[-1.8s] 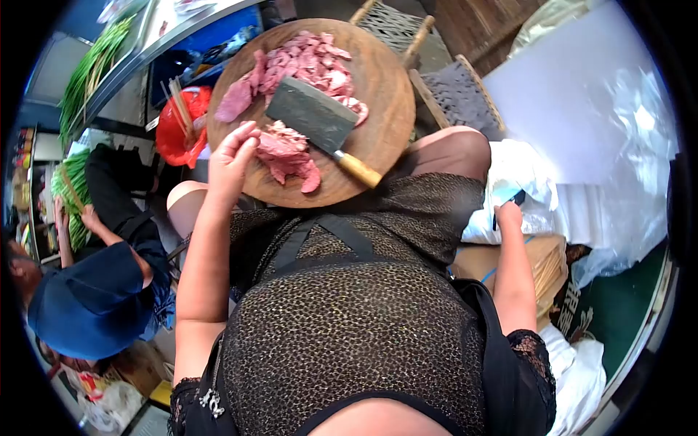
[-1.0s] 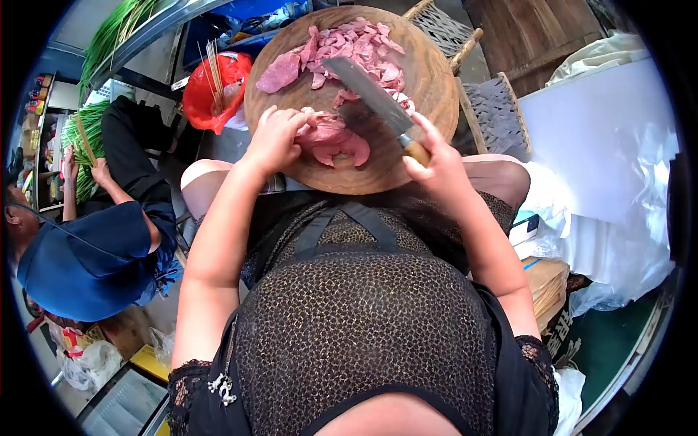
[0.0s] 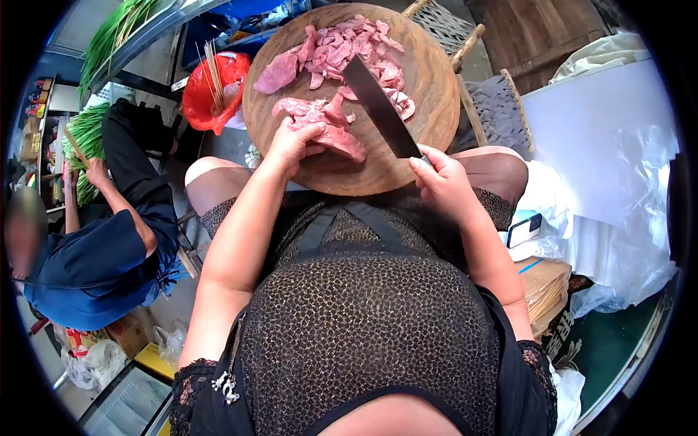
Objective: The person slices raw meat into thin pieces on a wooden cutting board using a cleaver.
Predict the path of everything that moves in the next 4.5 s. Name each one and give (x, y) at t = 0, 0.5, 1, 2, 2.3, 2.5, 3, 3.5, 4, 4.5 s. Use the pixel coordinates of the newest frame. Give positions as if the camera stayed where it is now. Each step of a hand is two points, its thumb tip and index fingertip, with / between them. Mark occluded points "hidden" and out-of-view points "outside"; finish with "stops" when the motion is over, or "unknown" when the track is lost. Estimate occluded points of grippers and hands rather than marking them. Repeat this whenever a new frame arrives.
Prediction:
cleaver with wooden handle: (381, 108) (356, 127) (356, 126) (382, 112) (359, 132) (350, 135) (337, 128) (323, 114) (333, 118) (366, 119)
left hand: (323, 124)/(323, 117) (304, 124)/(291, 111) (320, 147)/(329, 133) (294, 139)/(278, 110) (313, 137)/(319, 128) (316, 135)/(320, 125) (313, 138)/(319, 125) (316, 135)/(321, 124) stops
right hand: (411, 162)/(405, 148) (397, 170)/(393, 158) (396, 167)/(391, 156) (422, 168)/(417, 155) (410, 174)/(408, 153) (408, 176)/(404, 153) (388, 161)/(391, 145) (368, 126)/(380, 126) (388, 135)/(399, 132) (431, 133)/(437, 132)

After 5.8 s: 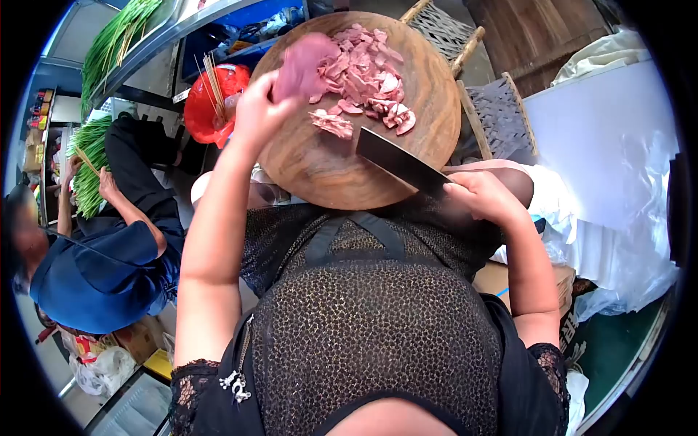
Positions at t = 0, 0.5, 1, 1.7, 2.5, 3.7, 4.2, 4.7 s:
cleaver with wooden handle: (400, 162) (409, 146) (403, 149) (399, 148) (367, 160) (373, 167) (394, 139) (378, 152)
large chunk of raw meat: (304, 66) (320, 67) stops
small fatty piece of meat: (332, 123) (339, 127) (344, 153) (332, 140) (345, 141) (349, 150) (345, 159) (342, 158)
small lean piece of meat: hidden hidden hidden hidden hidden (313, 116) (310, 131) (310, 131)
left hand: (300, 99)/(292, 84) (331, 128)/(345, 113) (343, 165)/(328, 143) (339, 155)/(328, 152) (336, 163)/(340, 154) (306, 112)/(293, 98) (348, 162)/(348, 143) (333, 160)/(335, 156)
right hand: (452, 190)/(449, 193) (450, 184)/(439, 175) (433, 190)/(423, 178) (430, 192)/(423, 176) (423, 194)/(411, 176) (433, 208)/(422, 191) (428, 182)/(419, 169) (416, 194)/(408, 179)

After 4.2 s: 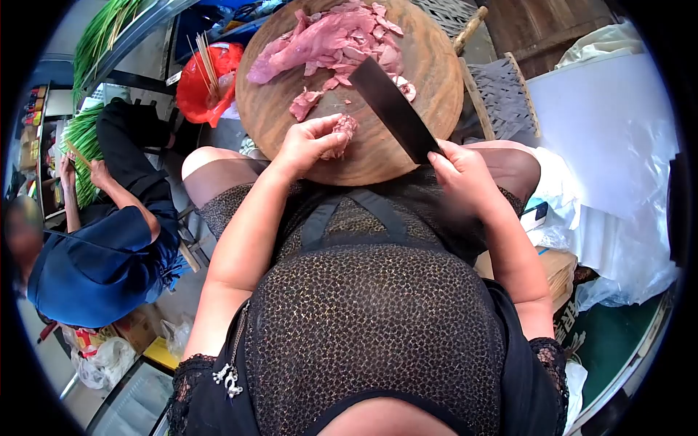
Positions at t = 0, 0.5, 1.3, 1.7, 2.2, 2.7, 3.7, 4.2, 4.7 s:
cleaver with wooden handle: (394, 110) (377, 123) (384, 125) (385, 122) (388, 127) (390, 107) (366, 131) (358, 121) (367, 129)
small fatty piece of meat: (341, 132) (338, 132) (342, 128) (337, 126) (428, 366) (372, 190) (343, 116) stops
left hand: (345, 134)/(345, 115) (329, 134)/(331, 130) (331, 132)/(332, 125) (333, 137)/(333, 113) (351, 376)/(421, 344) (368, 213)/(382, 155) (346, 129)/(351, 120) stops
right hand: (430, 156)/(420, 142) (417, 168)/(409, 152) (423, 174)/(417, 158) (422, 172)/(416, 154) (423, 171)/(417, 155) (425, 145)/(420, 134) (422, 174)/(419, 156) (413, 157)/(412, 148) (420, 161)/(417, 150)

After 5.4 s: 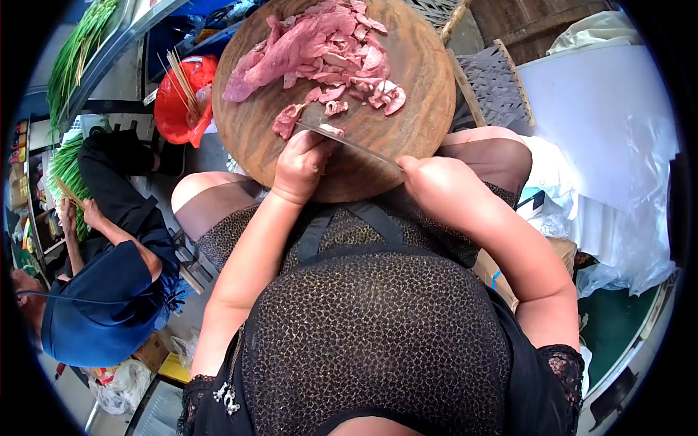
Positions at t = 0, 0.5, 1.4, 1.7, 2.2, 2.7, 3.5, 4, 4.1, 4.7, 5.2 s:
cleaver with wooden handle: (347, 144) (367, 150) (340, 145) (330, 133) (354, 161) (348, 157) (346, 158) (345, 162) (344, 159) (320, 149) (370, 97)
small fatty piece of meat: (329, 135) (328, 140) (324, 142) (325, 146) (324, 148) (324, 147) (323, 157) (324, 155) (324, 154) (324, 151) (333, 119)
left hand: (329, 147)/(336, 140) (326, 152)/(331, 142) (325, 153)/(330, 143) (324, 150)/(330, 142) (323, 153)/(328, 147) (321, 152)/(328, 146) (317, 156)/(313, 152) (317, 154)/(318, 147) (315, 155)/(317, 147) (316, 155)/(318, 148) (331, 132)/(329, 106)
right hand: (408, 176)/(412, 174) (415, 182)/(411, 169) (398, 173)/(402, 172) (386, 164)/(389, 162) (417, 201)/(412, 184) (412, 183)/(411, 181) (404, 197)/(402, 183) (404, 197)/(400, 184) (404, 194)/(401, 184) (371, 174)/(376, 173) (407, 143)/(405, 137)

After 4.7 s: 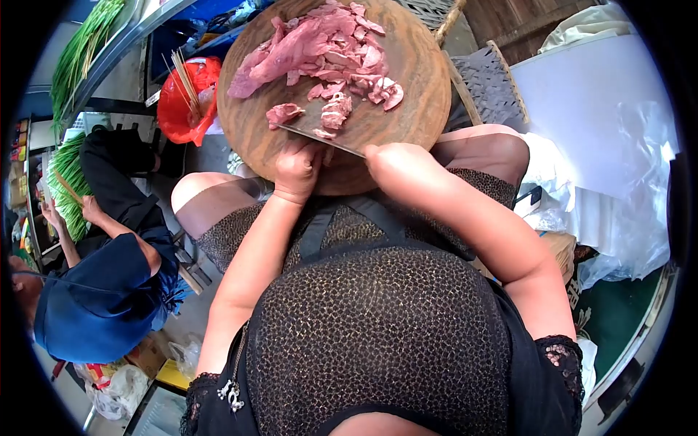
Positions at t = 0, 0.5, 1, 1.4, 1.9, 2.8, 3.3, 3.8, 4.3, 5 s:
cleaver with wooden handle: (323, 140) (370, 90) (373, 125) (373, 123) (345, 177) (363, 155) (352, 142) (340, 173) (367, 122) (357, 146)
small fatty piece of meat: (326, 145) (335, 113) (337, 135) (325, 159) (320, 158) hidden hidden hidden hidden hidden
small lean piece of meat: (284, 113) (284, 113) (284, 113) (284, 113) (284, 113) (284, 113) (284, 113) (278, 113) (318, 138) (319, 142)
left hand: (318, 149)/(321, 142) (333, 126)/(331, 101) (335, 146)/(326, 142) (329, 161)/(321, 153) (318, 174)/(324, 163) (334, 155)/(341, 145) (335, 155)/(343, 142) (277, 121)/(280, 105) (323, 156)/(319, 127) (316, 164)/(326, 146)
right hand: (373, 163)/(377, 163) (407, 133)/(404, 129) (411, 159)/(415, 160) (414, 172)/(408, 165) (397, 208)/(396, 198) (410, 197)/(409, 188) (404, 175)/(409, 175) (390, 199)/(390, 189) (406, 161)/(404, 157) (405, 184)/(398, 170)

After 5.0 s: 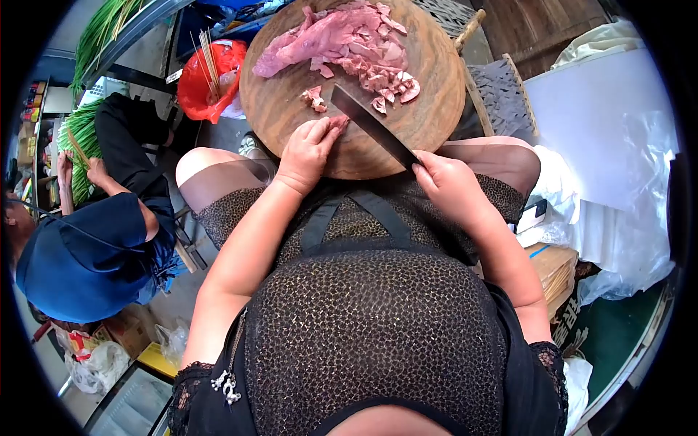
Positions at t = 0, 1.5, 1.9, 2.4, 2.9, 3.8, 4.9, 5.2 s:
cleaver with wooden handle: (373, 128) (349, 129) (339, 107) (355, 136) (338, 120) (322, 114) (347, 98) (369, 102)
left hand: (330, 145)/(342, 128) (336, 131)/(343, 124) (330, 135)/(337, 129) (333, 131)/(341, 126) (328, 135)/(336, 128) (326, 138)/(331, 134) (326, 134)/(333, 124) (299, 57)/(293, 35)
right hand: (417, 168)/(411, 155) (409, 155)/(409, 152) (395, 139)/(397, 138) (418, 161)/(420, 161) (386, 142)/(390, 143) (371, 136)/(378, 139) (391, 132)/(393, 127) (410, 139)/(409, 134)

